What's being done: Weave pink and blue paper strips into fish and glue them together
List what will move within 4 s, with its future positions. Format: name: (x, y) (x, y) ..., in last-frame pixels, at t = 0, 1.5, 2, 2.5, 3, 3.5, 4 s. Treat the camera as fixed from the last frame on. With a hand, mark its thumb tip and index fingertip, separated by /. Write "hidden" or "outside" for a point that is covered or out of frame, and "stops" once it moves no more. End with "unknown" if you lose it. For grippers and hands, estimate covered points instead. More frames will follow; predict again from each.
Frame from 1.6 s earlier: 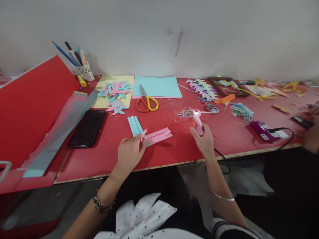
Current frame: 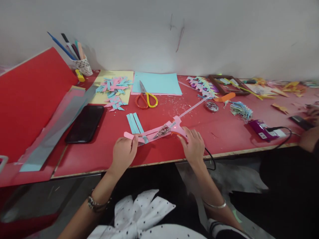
pink hot glue gun: (173, 127) (202, 113) (188, 111) stops
woven pink and blue paper strips: (143, 135) (143, 135) (141, 135) (138, 130) (144, 135) stops
left hand: (136, 137)/(141, 137) (136, 136)/(140, 138) (139, 138)/(140, 136) (140, 140)/(140, 142) stops
right hand: (180, 134)/(180, 128) (200, 124)/(206, 118) (144, 138)/(145, 121) (133, 140)/(136, 137) (159, 130)/(156, 131) (166, 131)/(162, 132) (167, 132)/(162, 132)

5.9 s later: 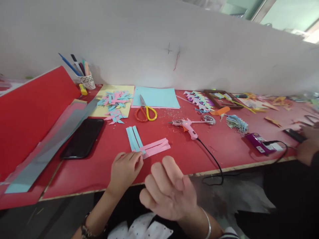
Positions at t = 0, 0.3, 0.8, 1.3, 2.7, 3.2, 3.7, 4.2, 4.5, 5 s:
left hand: (139, 156)/(144, 156) (139, 155)/(142, 155) (140, 156)/(143, 155) (140, 156)/(143, 155) (137, 152)/(139, 146) (144, 148)/(142, 146) (144, 148)/(145, 147) (143, 148)/(143, 145) (141, 147)/(142, 144) (136, 145)/(138, 144)
right hand: (184, 178)/(178, 189) (148, 221)/(134, 228) (152, 162)/(150, 153) (157, 161)/(158, 151) (156, 144)/(157, 144) (148, 139)/(150, 141) (161, 145)/(158, 141) (156, 146)/(154, 143) (157, 137)/(154, 138) (164, 144)/(160, 143)

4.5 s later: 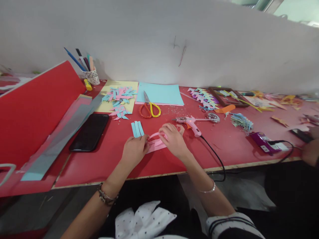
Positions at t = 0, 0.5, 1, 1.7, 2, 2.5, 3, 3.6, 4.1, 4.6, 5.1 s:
pink hot glue gun: (190, 121) (190, 121) (190, 121) (190, 122) (190, 120) (170, 131) (166, 134) (170, 134) (178, 133) (186, 133) (191, 131)
left hand: (145, 143)/(146, 140) (141, 141)/(143, 140) (141, 139)/(143, 140) (139, 140)/(143, 146) (138, 140)/(142, 145) stops
right hand: (161, 134)/(159, 134) (169, 140)/(164, 140) (176, 145)/(169, 143) (193, 132)/(197, 129) (194, 127)/(193, 125) (171, 143)/(175, 132) (168, 145)/(171, 135) (175, 143)/(174, 136) (182, 142)/(182, 135) (190, 141)/(189, 135) (195, 141)/(194, 135)

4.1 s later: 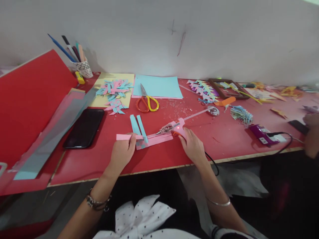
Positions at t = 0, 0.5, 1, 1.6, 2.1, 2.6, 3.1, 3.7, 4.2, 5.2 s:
pink hot glue gun: (177, 127) (185, 127) (191, 125) (170, 127) (164, 129) (171, 127) (198, 120) (197, 124) stops
left hand: (134, 136)/(138, 139) (134, 135)/(138, 140) (134, 135)/(138, 140) (134, 136)/(139, 139) (134, 135)/(139, 139) (134, 136)/(139, 140) (134, 136)/(139, 140) (141, 142)/(140, 139) stops
right hand: (181, 136)/(181, 129) (189, 135)/(188, 129) (194, 135)/(193, 128) (171, 138)/(174, 129) (169, 138)/(170, 129) (174, 138)/(176, 129) (194, 130)/(200, 124) (133, 139)/(133, 130) (161, 130)/(158, 129) (146, 150)/(146, 137)

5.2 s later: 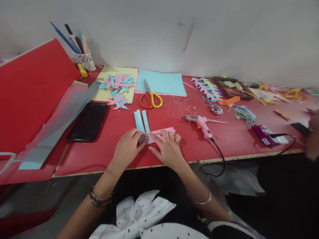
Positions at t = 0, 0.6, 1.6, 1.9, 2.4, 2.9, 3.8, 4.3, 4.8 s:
woven pink and blue paper strips: (149, 135) (149, 134) (150, 135) (149, 135) (145, 135) (139, 133) (140, 128) (142, 109) (141, 110)
left hand: (145, 139)/(144, 137) (145, 138)/(143, 136) (145, 139)/(145, 133) (145, 139)/(145, 132) (140, 140)/(140, 128) (131, 135)/(134, 125) (136, 128)/(130, 132) (136, 105)/(134, 109) (149, 113)/(144, 115)
right hand: (149, 146)/(149, 133) (167, 139)/(171, 130) (155, 145)/(157, 133) (156, 144)/(157, 133) (164, 138)/(161, 126) (149, 121)/(140, 116) (145, 114)/(144, 118) (142, 103)/(139, 98) (144, 102)/(147, 106)

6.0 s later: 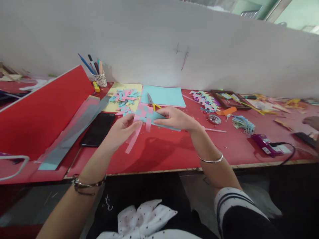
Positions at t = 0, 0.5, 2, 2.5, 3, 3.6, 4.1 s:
woven pink and blue paper strips: (145, 117) (139, 115) (144, 118) (145, 119) (145, 120) (148, 124) (152, 128)
right hand: (153, 123)/(160, 125) (159, 115)/(159, 105) (150, 119)/(149, 123) (150, 120)/(148, 123) (150, 119)/(150, 124) (146, 122)/(146, 122) (146, 122)/(147, 121)

